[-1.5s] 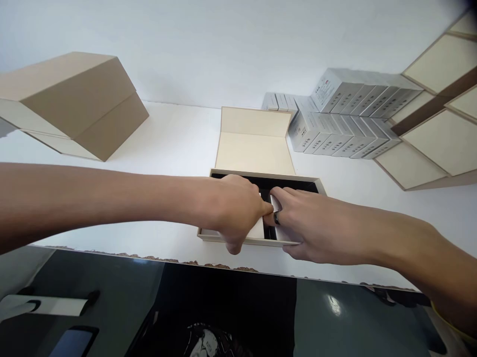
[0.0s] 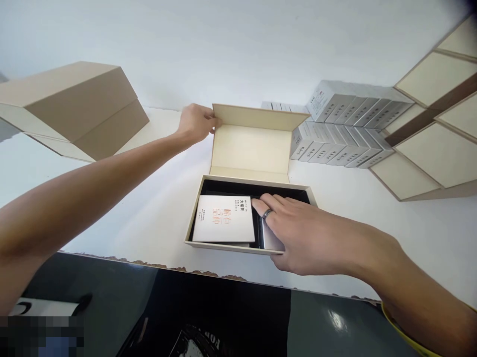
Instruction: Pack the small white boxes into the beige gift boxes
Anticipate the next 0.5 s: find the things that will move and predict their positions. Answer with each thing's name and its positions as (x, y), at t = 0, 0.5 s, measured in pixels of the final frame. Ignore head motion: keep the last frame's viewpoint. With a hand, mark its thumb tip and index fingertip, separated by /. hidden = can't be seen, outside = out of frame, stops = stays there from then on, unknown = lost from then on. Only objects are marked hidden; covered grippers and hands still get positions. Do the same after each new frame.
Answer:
beige gift box: (251, 193) (291, 218)
left hand: (218, 124)/(219, 127) (176, 204)/(201, 196)
right hand: (279, 251)/(253, 214) (277, 290)/(274, 234)

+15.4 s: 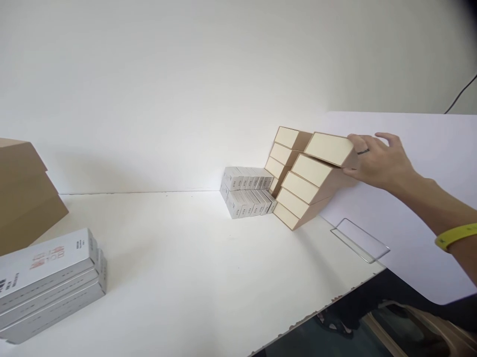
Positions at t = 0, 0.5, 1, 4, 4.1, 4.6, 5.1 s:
beige gift box: (334, 151) (214, 273) (195, 282) stops
small white box: (46, 264) (46, 264) (46, 264) (187, 308) stops
small white box: (51, 289) (51, 289) (51, 289) (237, 269) (226, 270) (223, 264) (232, 264)
right hand: (344, 157)/(351, 135) (223, 312)/(205, 305) (248, 303)/(267, 262) (229, 280)/(243, 224) (214, 258)/(222, 230) (220, 237)/(230, 256) (232, 244)/(239, 245)

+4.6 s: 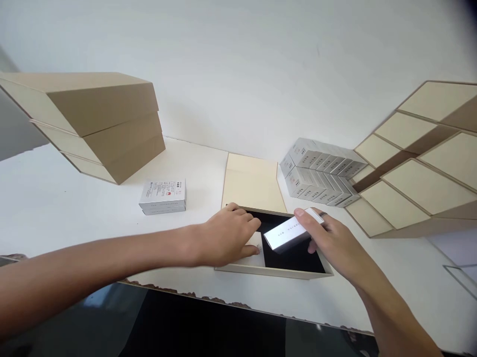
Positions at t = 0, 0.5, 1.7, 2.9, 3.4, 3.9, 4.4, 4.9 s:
beige gift box: (265, 230) (265, 230) (265, 230) (259, 242) (256, 242) (265, 216) stops
small white box: (292, 232) (301, 238) (329, 255) (237, 255) (234, 258) (227, 271) stops
small white box: (163, 193) (163, 193) (163, 193) (163, 193) (163, 193) (163, 193) (175, 188) (286, 268)
small white box: (165, 208) (165, 208) (165, 208) (165, 208) (165, 208) (165, 208) (187, 203) (260, 224)
left hand: (261, 254)/(250, 239) (242, 264)/(264, 228) (249, 310)/(233, 261) (216, 288)/(226, 208) (214, 295)/(222, 208) (165, 219)/(170, 175) (179, 218)/(182, 176) (280, 245)/(273, 267)
right hand: (295, 205)/(296, 229) (303, 218)/(305, 223) (336, 226)/(321, 241) (259, 237)/(260, 229) (252, 237)/(258, 233) (263, 237)/(265, 242) (299, 267)/(304, 248) (279, 291)/(297, 283)

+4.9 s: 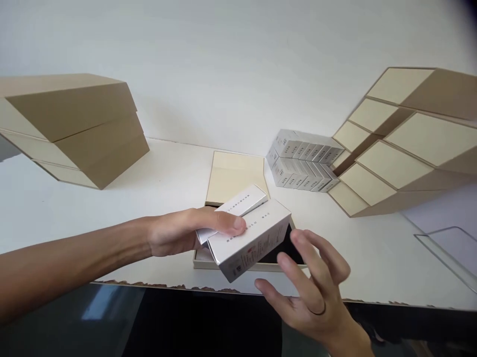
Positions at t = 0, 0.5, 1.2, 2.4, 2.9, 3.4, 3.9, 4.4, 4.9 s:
small white box: (251, 241) (251, 243) (255, 280) (343, 270) (362, 244) (345, 250) (306, 262) (301, 295) (280, 238)
small white box: (235, 208) (235, 211) (246, 235) (250, 223) (266, 224) (273, 246) hidden hidden hidden
left hand: (249, 223)/(249, 246) (250, 225)/(254, 242) (274, 253)/(257, 276) (253, 263)/(260, 194) (277, 255)/(260, 205) (291, 282)/(273, 233) (293, 292)/(316, 226) (265, 319)/(336, 261) (220, 257)/(233, 233)
right hand: (261, 270)/(270, 257) (263, 258)/(266, 264) (264, 247)/(264, 257) (284, 260)/(314, 213) (315, 264)/(314, 221) (338, 264)/(351, 209) (327, 251)/(288, 210) (340, 337)/(295, 212) (294, 251)/(285, 226)

